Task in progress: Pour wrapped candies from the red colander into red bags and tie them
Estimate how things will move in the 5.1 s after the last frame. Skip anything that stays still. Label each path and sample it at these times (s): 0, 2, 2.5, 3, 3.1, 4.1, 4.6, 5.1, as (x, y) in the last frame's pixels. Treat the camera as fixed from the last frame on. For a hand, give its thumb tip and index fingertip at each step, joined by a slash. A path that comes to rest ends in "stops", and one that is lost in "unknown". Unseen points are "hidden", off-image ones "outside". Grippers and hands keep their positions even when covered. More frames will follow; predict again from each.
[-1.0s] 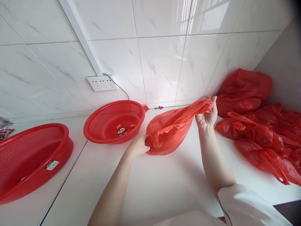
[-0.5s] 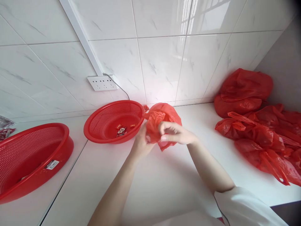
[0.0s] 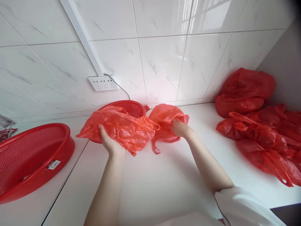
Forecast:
small red colander: (120, 112) (120, 112) (120, 112) (120, 112) (120, 112) (120, 112) (119, 119) (128, 106)
red plastic bag: (120, 129) (154, 145) (152, 156) (154, 157) (153, 158) (150, 157) (151, 163) (151, 163)
red plastic bag holding spare bags: (167, 122) (188, 109) stops
bunch of wrapped candies: (123, 131) (123, 131) (123, 131) (123, 131) (123, 131) (123, 131) (122, 130) (134, 126)
left hand: (103, 124)/(109, 119) (154, 146)/(144, 151) (145, 149)/(142, 158) (141, 163)/(141, 155) (144, 155)/(141, 149) (141, 153)/(142, 143) (130, 141)/(132, 139) (137, 145)/(139, 140)
right hand: (169, 127)/(169, 128) (162, 146)/(157, 145) (167, 156)/(161, 154) (173, 155)/(165, 147) (169, 150)/(164, 147) (169, 157)/(155, 142) (155, 126)/(151, 121) (155, 126)/(153, 122)

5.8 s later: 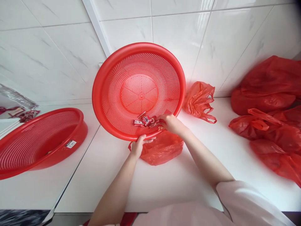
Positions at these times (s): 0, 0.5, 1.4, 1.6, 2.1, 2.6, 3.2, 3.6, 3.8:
small red colander: (139, 92) (137, 91) (148, 93) (143, 92) (136, 93) (147, 95) (141, 95) (151, 96) (155, 98)
bunch of wrapped candies: (147, 121) (145, 121) (147, 124) (149, 123) (145, 123) (150, 125) (156, 147) stops
left hand: (146, 134)/(149, 132) (144, 134)/(147, 132) (148, 136)/(150, 131) (147, 135)/(150, 133) (145, 134)/(149, 131) (149, 135)/(152, 133) (147, 134)/(149, 132) (150, 136)/(154, 134) (150, 136)/(154, 136)
right hand: (161, 123)/(155, 121) (161, 127)/(160, 131) (157, 129)/(151, 115) (158, 125)/(154, 112) (159, 134)/(158, 130) (161, 120)/(157, 121) (163, 134)/(160, 129) (151, 130)/(145, 124) (154, 133)/(149, 130)

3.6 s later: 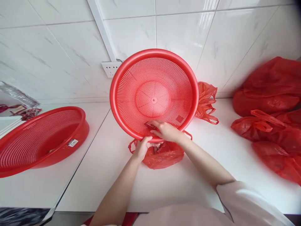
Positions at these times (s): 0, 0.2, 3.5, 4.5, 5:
small red colander: (154, 96) (158, 98) (133, 112) stops
red plastic bag: (162, 155) (162, 155) (161, 149) (183, 148) (167, 158)
left hand: (152, 135)/(156, 134) (152, 136)/(156, 136) (111, 139)/(111, 148) (166, 132)/(161, 102) (171, 123)/(175, 138)
right hand: (153, 130)/(148, 124) (156, 133)/(151, 130) (137, 153)/(130, 150) (197, 103)/(187, 103) (183, 128)/(174, 125)

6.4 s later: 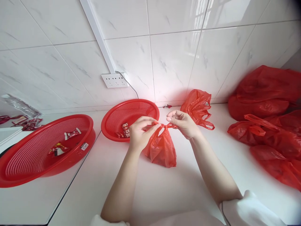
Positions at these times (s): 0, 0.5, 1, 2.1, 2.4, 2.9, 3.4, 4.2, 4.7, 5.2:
red plastic bag: (161, 147) (166, 144) (178, 140) (275, 127) outside outside stops
red plastic bag holding spare bags: (197, 107) (197, 107) (197, 107) (197, 107) (197, 107) (197, 107) (191, 109) (196, 114) (190, 117) (192, 116)
red plastic bag: hidden hidden hidden hidden hidden hidden hidden (201, 103) (191, 86) (161, 124)
left hand: (159, 125)/(159, 123) (150, 126)/(151, 134) (134, 122)/(138, 135) (147, 130)/(145, 131) (147, 128)/(144, 130) (148, 131)/(146, 134) (156, 131)/(156, 134) (159, 133)/(159, 136) (166, 128)/(164, 124) unknown
right hand: (167, 119)/(168, 119) (178, 107)/(173, 116) (206, 100)/(204, 112) (251, 126)/(247, 118) outside (210, 112)/(212, 109) (188, 118)/(185, 118) (197, 109)/(197, 111) (187, 111)/(188, 110) (171, 148)/(159, 138)

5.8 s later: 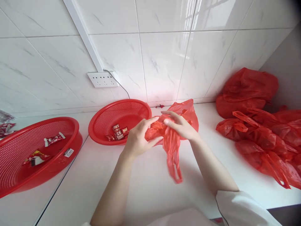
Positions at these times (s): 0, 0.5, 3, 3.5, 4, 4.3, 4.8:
red plastic bag: (167, 135) (162, 129) hidden (155, 161) (151, 162) (150, 161) (148, 159)
left hand: (160, 134)/(153, 115) (141, 119)/(135, 131) unknown
right hand: (165, 120)/(161, 115) (173, 113)/(173, 114) unknown

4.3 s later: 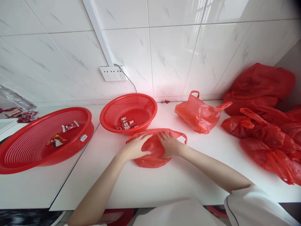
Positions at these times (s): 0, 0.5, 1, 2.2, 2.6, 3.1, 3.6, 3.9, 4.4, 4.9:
small red colander: (128, 114) (128, 114) (129, 111) (141, 96) (135, 94) (131, 94) (144, 95) (149, 96) (143, 96) (139, 97)
bunch of wrapped candies: (126, 124) (126, 124) (127, 121) (137, 114) (132, 112) (130, 113) (136, 114) (141, 115) (143, 120) (142, 123)
left hand: (149, 151)/(152, 137) (129, 132)/(132, 135) (125, 129)/(129, 126) (138, 131)/(137, 127) (136, 130)/(133, 125) (134, 129)/(132, 125) (139, 131)/(137, 125) (143, 132)/(142, 128) (139, 131)/(137, 126) (138, 130)/(136, 126)
right hand: (162, 156)/(158, 137) (157, 146)/(153, 138) (152, 140)/(148, 135) (153, 127)/(151, 118) (153, 130)/(149, 123) (155, 132)/(150, 132) (150, 124)/(147, 120) (147, 129)/(149, 115) (154, 132)/(149, 120) (156, 133)/(151, 132)

